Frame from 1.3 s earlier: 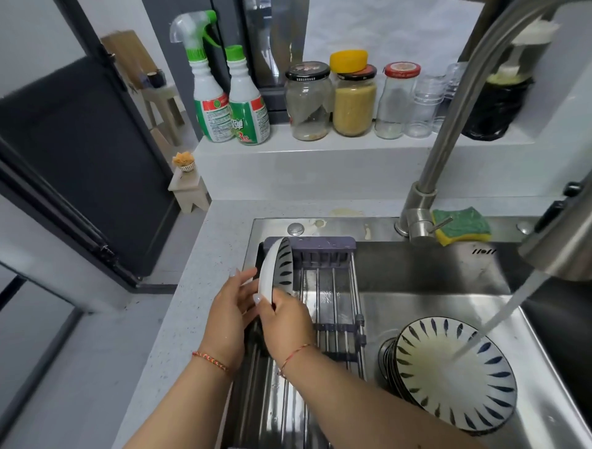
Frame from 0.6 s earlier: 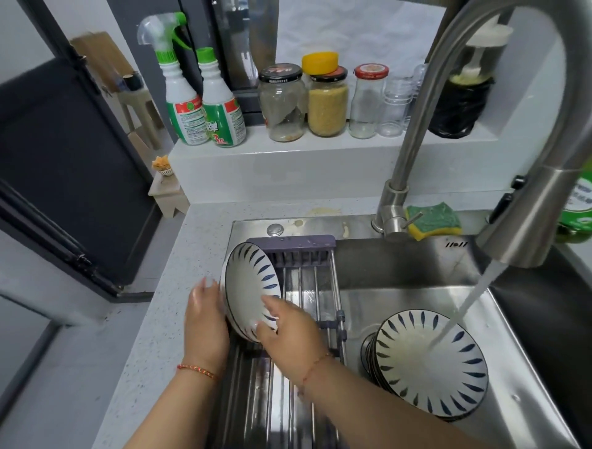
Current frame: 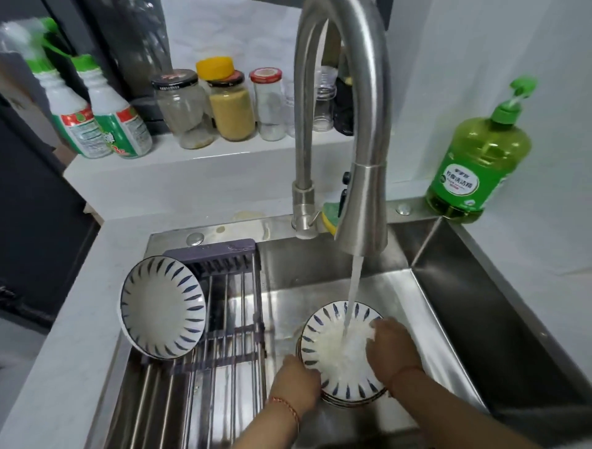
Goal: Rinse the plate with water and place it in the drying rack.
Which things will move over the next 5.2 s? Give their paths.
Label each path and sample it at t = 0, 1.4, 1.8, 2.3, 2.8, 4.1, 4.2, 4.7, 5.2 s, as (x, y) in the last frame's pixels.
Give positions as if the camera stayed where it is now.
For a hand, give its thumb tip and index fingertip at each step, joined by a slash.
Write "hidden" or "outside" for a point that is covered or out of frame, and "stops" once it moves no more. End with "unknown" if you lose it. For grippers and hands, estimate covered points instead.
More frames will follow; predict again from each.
white plate with blue leaf pattern: (345, 351) (351, 333) (362, 337) (349, 338) (361, 344) (357, 329) (353, 323) (334, 310) (345, 310)
left hand: (315, 373)/(306, 367) (314, 329)/(318, 323) (316, 330)/(329, 331) (307, 327)/(318, 324) (315, 327)/(330, 324) (306, 293)/(331, 306) (301, 297)/(324, 307) (278, 302)/(302, 293) (308, 285)/(335, 276)
right hand: (371, 338)/(367, 329) (389, 334)/(377, 306) (334, 366)/(309, 340) (345, 383)/(342, 364) (342, 331)/(339, 302) (377, 330)/(361, 321) (378, 321)/(358, 311) (371, 293)/(346, 285) (383, 292)/(356, 286)

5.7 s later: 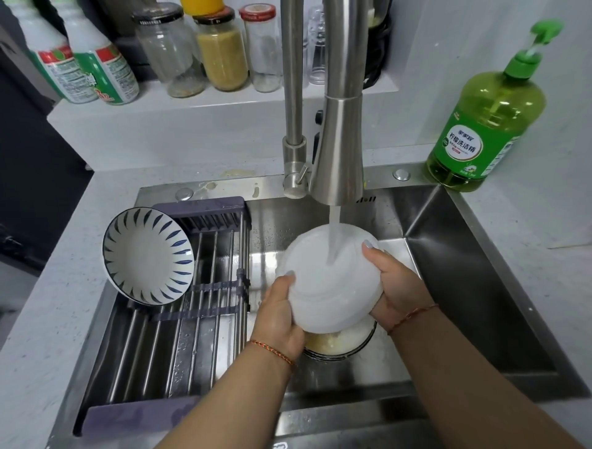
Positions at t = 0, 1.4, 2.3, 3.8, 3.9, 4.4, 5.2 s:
white plate with blue leaf pattern: (330, 278) (303, 287) (296, 277) (158, 245) (156, 242) (150, 245) (153, 255)
left hand: (297, 272)/(303, 270) (269, 258)/(283, 255) (264, 237)/(286, 244) (44, 247)/(90, 239) (43, 248)/(89, 238) (20, 257)/(81, 246) (284, 304)/(288, 294)
right hand: (360, 244)/(342, 242) (311, 288)/(315, 257) (305, 317)/(317, 333) (137, 252)/(149, 272) (136, 253)/(142, 271) (106, 250)/(104, 278) (357, 307)/(365, 324)

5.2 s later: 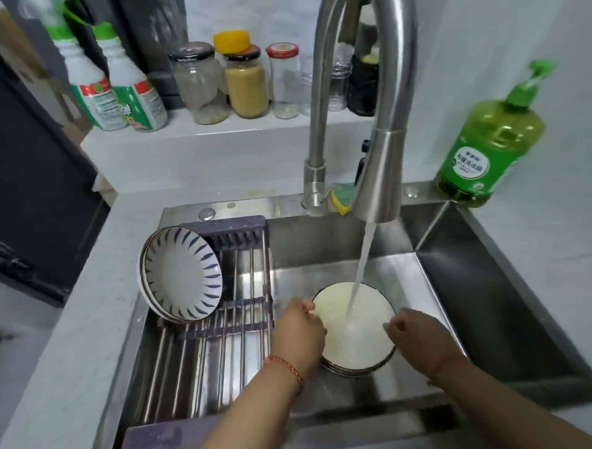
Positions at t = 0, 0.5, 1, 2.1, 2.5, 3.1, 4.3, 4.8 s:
white plate with black rim: (352, 326) (353, 326) (354, 329) (355, 306) (367, 298) (355, 306) (360, 316) (381, 311)
left hand: (317, 318)/(319, 308) (320, 336)/(317, 338) (323, 333)/(325, 340) (316, 301)/(320, 294) (321, 291)/(336, 290) (314, 294)/(322, 287) (325, 297)/(331, 293) (373, 289)/(367, 283)
right hand: (387, 321)/(396, 337) (398, 316)/(393, 314) (402, 320)/(397, 315) (399, 304)/(388, 279) (343, 329)/(320, 310) (380, 342)/(369, 298) (372, 340)/(368, 333) (382, 339)/(370, 326)

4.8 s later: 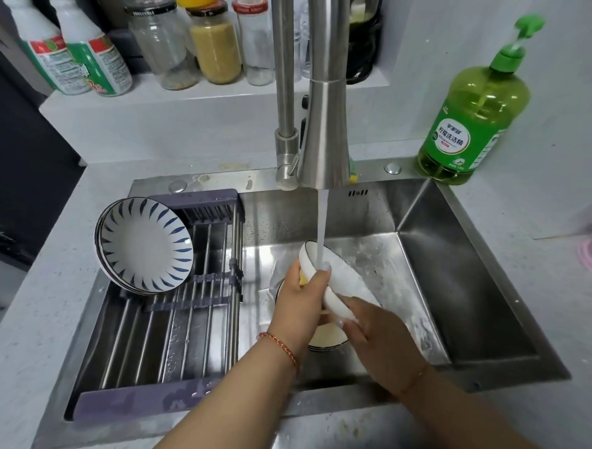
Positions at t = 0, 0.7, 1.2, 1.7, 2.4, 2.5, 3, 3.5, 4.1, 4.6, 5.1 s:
white plate with black rim: (337, 285) (331, 272) (322, 257) (304, 255) (318, 264) (322, 267) (328, 278) (313, 279) (308, 286) (316, 293) (304, 291)
left hand: (330, 263)/(327, 257) (296, 221)/(314, 236) (275, 246)/(300, 246) (279, 240)/(297, 233) (294, 252)/(301, 250) (293, 258)/(299, 260) (286, 284)/(292, 290) (285, 243)/(302, 251) (285, 278)/(304, 252) (266, 258)/(291, 260) (274, 258)/(287, 255)
right hand: (335, 313)/(327, 300) (348, 285)/(340, 288) (361, 253)/(338, 242) (352, 245)/(331, 237) (361, 251)/(334, 243) (362, 253)/(337, 247) (342, 265)/(337, 262) (292, 316)/(283, 295) (294, 276)/(294, 250) (276, 290)/(268, 269) (310, 292)/(311, 275)

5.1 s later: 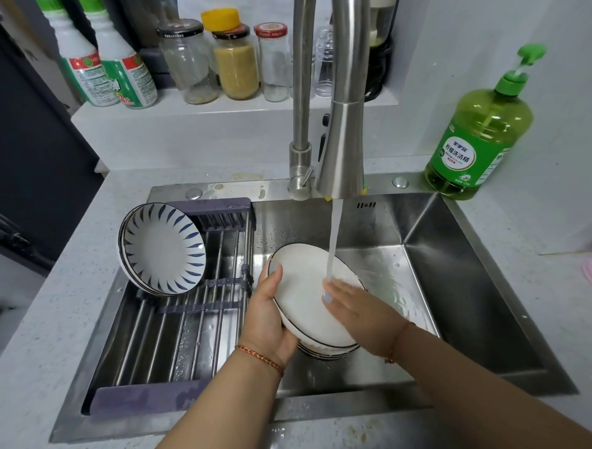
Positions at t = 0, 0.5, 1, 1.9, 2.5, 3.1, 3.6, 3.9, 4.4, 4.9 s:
white plate with black rim: (314, 296) (314, 287) (332, 285) (314, 292) (288, 263) (187, 247) (176, 239) (174, 241) (166, 246) (168, 246)
left hand: (288, 263)/(298, 262) (286, 253)/(303, 261) (300, 244)/(324, 258) (289, 263)/(312, 271) (255, 237)/(276, 236) (96, 234)/(130, 232) (82, 247)/(106, 243) (81, 252)/(106, 244) (101, 236)/(112, 219) (273, 275)/(287, 287)
right hand: (320, 298)/(320, 282) (308, 320)/(299, 302) (343, 297)/(332, 299) (323, 281)/(310, 283) (277, 257)/(264, 255) (151, 238)/(164, 254) (137, 247)/(139, 269) (130, 247)/(124, 270) (164, 263)/(163, 241) (353, 304)/(348, 294)

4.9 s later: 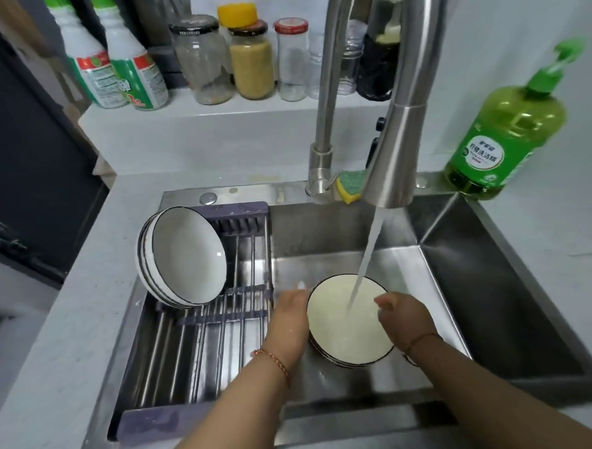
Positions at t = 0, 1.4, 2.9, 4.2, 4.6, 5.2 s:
white plate with black rim: (351, 318) (355, 297) (365, 305) (358, 301) (375, 299) (376, 301)
left hand: (305, 285)/(319, 298) (311, 292)/(331, 294) (320, 299)/(337, 296) (317, 296)/(329, 289) (329, 298)/(344, 296) (337, 286)/(345, 288)
right hand: (382, 311)/(375, 300) (398, 293)/(393, 277) (350, 350)/(323, 317) (388, 320)/(374, 291) (324, 322)/(316, 294) (372, 367)/(356, 345)

